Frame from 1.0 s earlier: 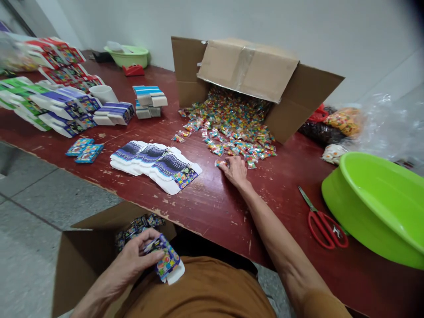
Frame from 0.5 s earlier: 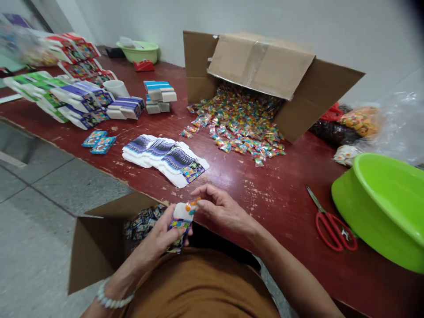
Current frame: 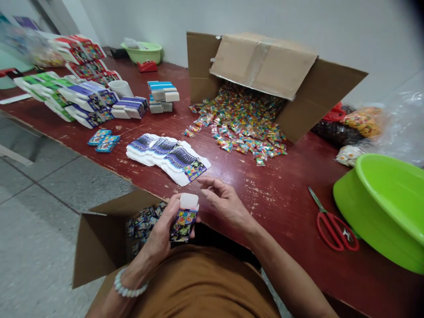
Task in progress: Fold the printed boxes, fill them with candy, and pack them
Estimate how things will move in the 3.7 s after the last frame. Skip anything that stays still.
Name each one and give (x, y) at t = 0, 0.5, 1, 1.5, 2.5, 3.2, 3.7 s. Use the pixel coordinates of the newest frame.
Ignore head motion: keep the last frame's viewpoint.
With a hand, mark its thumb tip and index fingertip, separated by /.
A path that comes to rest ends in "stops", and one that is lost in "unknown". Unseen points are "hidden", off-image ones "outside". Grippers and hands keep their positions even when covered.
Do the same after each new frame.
purple printed candy box: (194, 170) (194, 170) (194, 170) (193, 170) (190, 202) (191, 209) (190, 211)
left hand: (184, 200)/(191, 198) (185, 199)/(196, 192) (184, 195)/(197, 190) unknown
right hand: (199, 194)/(194, 184) (189, 211)/(184, 211) (184, 213)/(183, 215) (200, 170)/(207, 159) (195, 194)/(193, 178) (195, 190)/(198, 192) (196, 192)/(199, 192)

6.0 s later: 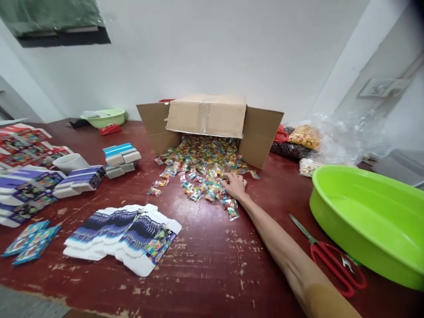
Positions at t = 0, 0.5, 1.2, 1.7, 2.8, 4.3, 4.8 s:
purple printed candy box: (160, 244) (160, 244) (160, 244) (160, 244) (160, 248) outside outside
small clear candy packet: hidden (232, 196) outside hidden hidden hidden hidden
right hand: (223, 181)/(222, 175) (228, 193)/(226, 190) (164, 292)/(167, 269) unknown

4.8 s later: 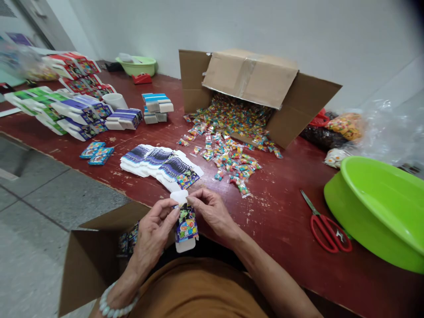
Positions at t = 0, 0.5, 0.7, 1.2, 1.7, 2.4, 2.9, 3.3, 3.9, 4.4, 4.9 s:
purple printed candy box: (185, 222) (181, 227) (178, 225) (180, 222) (172, 254) (176, 231) (174, 227) (175, 231) (170, 234) (169, 231) (163, 234)
small clear candy packet: (219, 175) (219, 175) (219, 175) (219, 175) (218, 175) (177, 213) hidden hidden hidden hidden hidden
left hand: (184, 209)/(178, 204) (180, 203)/(185, 206) (177, 199)/(189, 213) (179, 201)/(189, 203) (172, 255)/(167, 248) (185, 231)/(184, 215) (184, 227)/(181, 207) (179, 210)/(179, 200) (163, 202)/(184, 199) (172, 203)/(183, 198) (170, 208)/(177, 202)
right hand: (187, 199)/(189, 201) (185, 205)/(187, 205) (182, 206)/(184, 206) (184, 211)/(183, 216) (218, 176)/(218, 168) (181, 207)/(181, 207) (177, 212)/(175, 218) (179, 216)/(179, 214) (176, 214)/(178, 216) (177, 215)/(177, 217) (174, 219)/(173, 219)

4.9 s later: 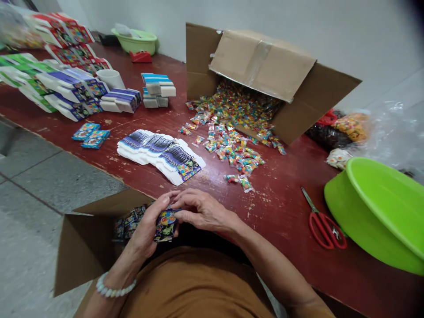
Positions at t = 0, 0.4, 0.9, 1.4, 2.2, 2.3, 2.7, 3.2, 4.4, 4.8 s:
purple printed candy box: (189, 169) (189, 170) (179, 214) (178, 210) (185, 217) (186, 217) (183, 213) (185, 215) hidden (180, 221)
small clear candy packet: (231, 178) (231, 178) (231, 178) (231, 178) (231, 178) (231, 178) (231, 178) (231, 178) (229, 180) (190, 209)
left hand: (171, 197)/(178, 192) (140, 202)/(137, 192) (186, 212)/(195, 208) (199, 207)/(192, 203) (188, 199)/(180, 192) (188, 198)/(178, 186) (179, 185)/(195, 190) (183, 188)/(197, 205) unknown
right hand: (176, 209)/(174, 209) (193, 168)/(202, 161) (190, 187)/(190, 184) (182, 200)/(184, 190) (189, 198)/(191, 190) (189, 197)/(192, 192) (187, 193)/(186, 194) (191, 196)/(190, 200) (225, 182)/(229, 179) (190, 203)/(184, 202)

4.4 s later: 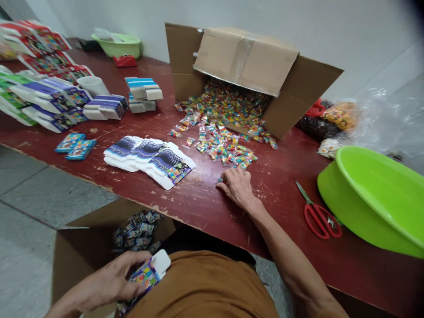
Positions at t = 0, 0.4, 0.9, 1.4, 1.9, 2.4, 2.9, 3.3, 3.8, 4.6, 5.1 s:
purple printed candy box: hidden hidden hidden hidden hidden hidden hidden hidden hidden (172, 221) (162, 216)
purple printed candy box: (178, 171) (178, 171) (178, 171) (178, 171) (178, 171) (178, 171) (178, 171) (177, 172) (180, 174) (192, 231) (205, 200)
small clear candy packet: (221, 180) (178, 217) (179, 214) hidden hidden hidden hidden hidden hidden hidden hidden
right hand: (218, 182)/(222, 179) (180, 209)/(174, 209) (183, 204)/(180, 206) (185, 200)/(182, 195) (176, 215)/(176, 218) (168, 224)/(169, 220) (183, 170)/(194, 160) (179, 171)/(193, 160) (190, 161)/(193, 166) (214, 196)/(213, 197) (198, 184)/(200, 171)

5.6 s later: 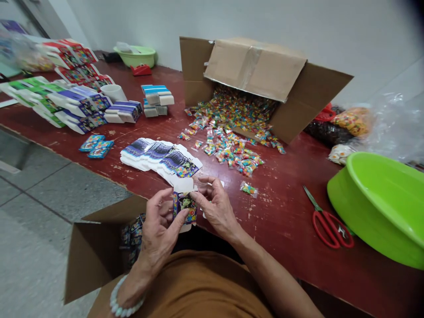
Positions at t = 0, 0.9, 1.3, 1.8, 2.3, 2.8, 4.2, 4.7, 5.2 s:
purple printed candy box: (185, 208) (180, 222) (182, 219) (185, 243) (154, 251) (183, 221) (184, 226) (182, 227) (177, 227)
small clear candy packet: (248, 189) (248, 189) (248, 189) (232, 195) (213, 202) (190, 205) hidden hidden hidden
left hand: (190, 208)/(172, 190) (180, 196)/(192, 214) (177, 198)/(194, 216) (191, 227)/(193, 220) (163, 246)/(167, 238) (189, 226)/(189, 212) (188, 204)/(188, 195) (176, 193)/(194, 193) (179, 202)/(185, 193)
right hand: (190, 193)/(195, 181) (185, 200)/(187, 206) (187, 196)/(187, 199) (227, 189)/(224, 181) (218, 198)/(215, 199) (187, 208)/(189, 202) (191, 209)/(191, 199) (185, 210)/(185, 212) (178, 235)/(178, 212)

